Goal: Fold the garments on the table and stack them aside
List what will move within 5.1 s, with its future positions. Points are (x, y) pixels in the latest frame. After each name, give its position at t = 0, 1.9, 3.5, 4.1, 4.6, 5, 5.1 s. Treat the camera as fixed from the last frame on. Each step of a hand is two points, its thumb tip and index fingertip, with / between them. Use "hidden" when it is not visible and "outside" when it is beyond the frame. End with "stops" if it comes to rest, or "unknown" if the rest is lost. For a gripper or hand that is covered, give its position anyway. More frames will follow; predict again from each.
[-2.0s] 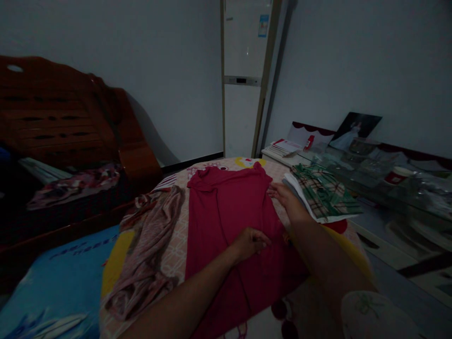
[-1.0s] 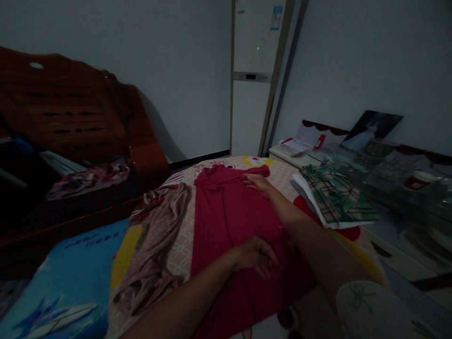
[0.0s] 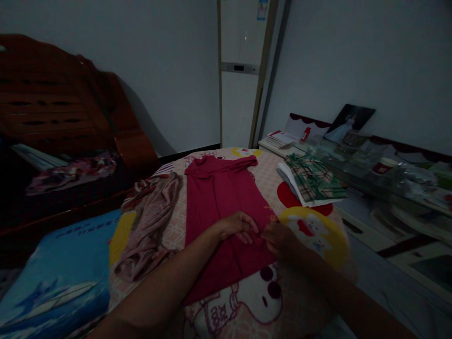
right hand: (268, 241)/(262, 241) (244, 250)/(259, 249) (254, 224)/(249, 222) (232, 253)/(239, 255) (233, 256)/(236, 259) (242, 251)/(242, 255) (241, 251)/(243, 255)

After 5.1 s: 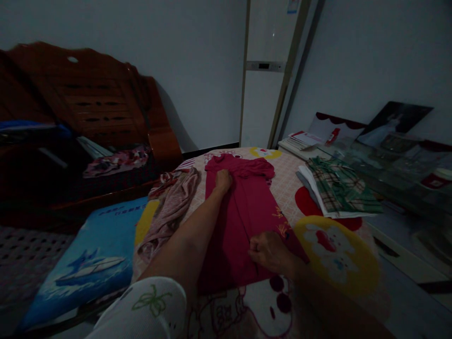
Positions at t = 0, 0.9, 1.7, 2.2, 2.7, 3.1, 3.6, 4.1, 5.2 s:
magenta short-sleeved shirt: (242, 210) (241, 208) (239, 206) (239, 210) (242, 205) (240, 193) (237, 186) (247, 206) (250, 229)
left hand: (228, 175)/(229, 176) (247, 208)/(247, 195) (249, 287)/(249, 274) (240, 278)/(250, 264) unknown
right hand: (252, 253)/(253, 257) (256, 237)/(259, 239) (291, 268)/(270, 258) (285, 265)/(269, 253) (296, 240)/(282, 234) (272, 188)/(267, 184) (267, 214)/(259, 210) (287, 241)/(286, 245) (240, 204)/(239, 203)

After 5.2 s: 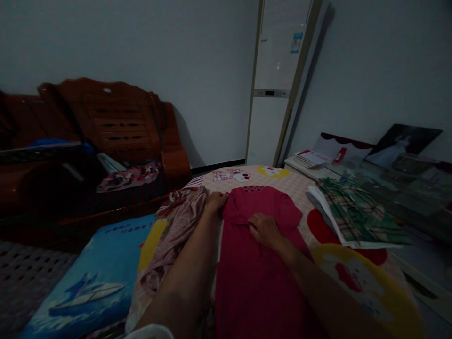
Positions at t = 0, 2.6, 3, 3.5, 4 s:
left hand: (226, 196)/(226, 200) (224, 196)/(227, 191) (224, 197)/(228, 194) (223, 199)/(230, 196) unknown
right hand: (250, 226)/(248, 225) (256, 219)/(262, 226) (266, 206)/(264, 213) (272, 192)/(269, 191) (277, 188)/(276, 188)

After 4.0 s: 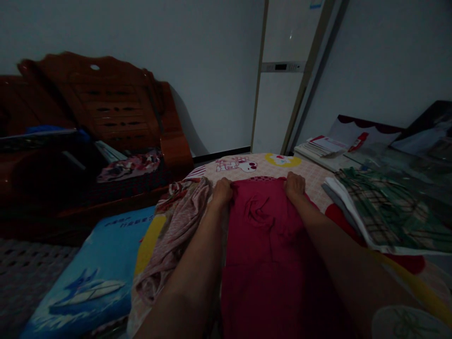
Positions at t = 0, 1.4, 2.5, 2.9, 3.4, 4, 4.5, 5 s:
right hand: (289, 180)/(288, 179) (274, 197)/(272, 197) (268, 195)/(269, 192) (269, 195)/(270, 193) (273, 198)/(272, 200) (270, 227)/(276, 229) (271, 235)/(281, 238) (274, 216)/(273, 220)

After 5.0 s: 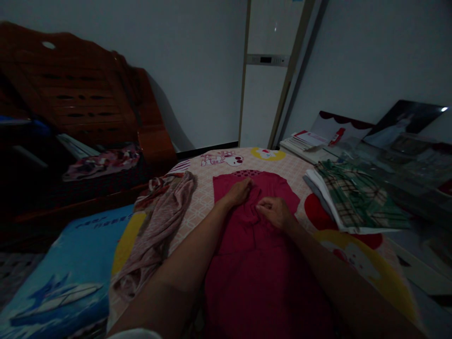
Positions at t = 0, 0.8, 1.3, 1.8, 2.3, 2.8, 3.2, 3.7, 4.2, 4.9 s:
left hand: (247, 190)/(255, 187) (244, 189)/(254, 190) (245, 189)/(257, 189) (249, 192)/(259, 189) (252, 192)/(260, 187) (258, 200)/(264, 198) (260, 199)/(265, 196) (260, 197)/(269, 188) stops
right hand: (258, 208)/(257, 211) (252, 223)/(257, 225) (253, 229)/(258, 231) (250, 223)/(254, 225) (278, 198)/(275, 201) (297, 200)/(297, 204) (292, 186)/(293, 184) (278, 195)/(278, 197) (268, 210)/(264, 211) (272, 190)/(268, 194)

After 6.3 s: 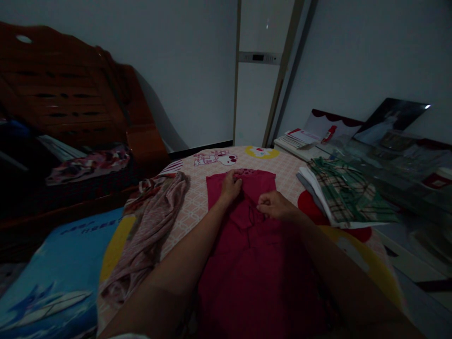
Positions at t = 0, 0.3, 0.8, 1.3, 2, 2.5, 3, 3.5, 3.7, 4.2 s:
left hand: (241, 182)/(243, 173) (236, 186)/(237, 178) (235, 186)/(237, 180) (235, 186)/(238, 181) (234, 186)/(237, 181) (236, 185)/(238, 182) (237, 185)/(239, 180) (233, 187)/(238, 179) (231, 187)/(236, 179) (247, 189)/(254, 181)
right hand: (257, 209)/(261, 213) (256, 204)/(262, 210) (278, 172)/(274, 176) (267, 171)/(264, 172) (270, 175)/(271, 175) (263, 187)/(257, 181) (252, 223)/(252, 217) (258, 217)/(255, 218) (255, 220)/(252, 220) (252, 223)/(248, 222)

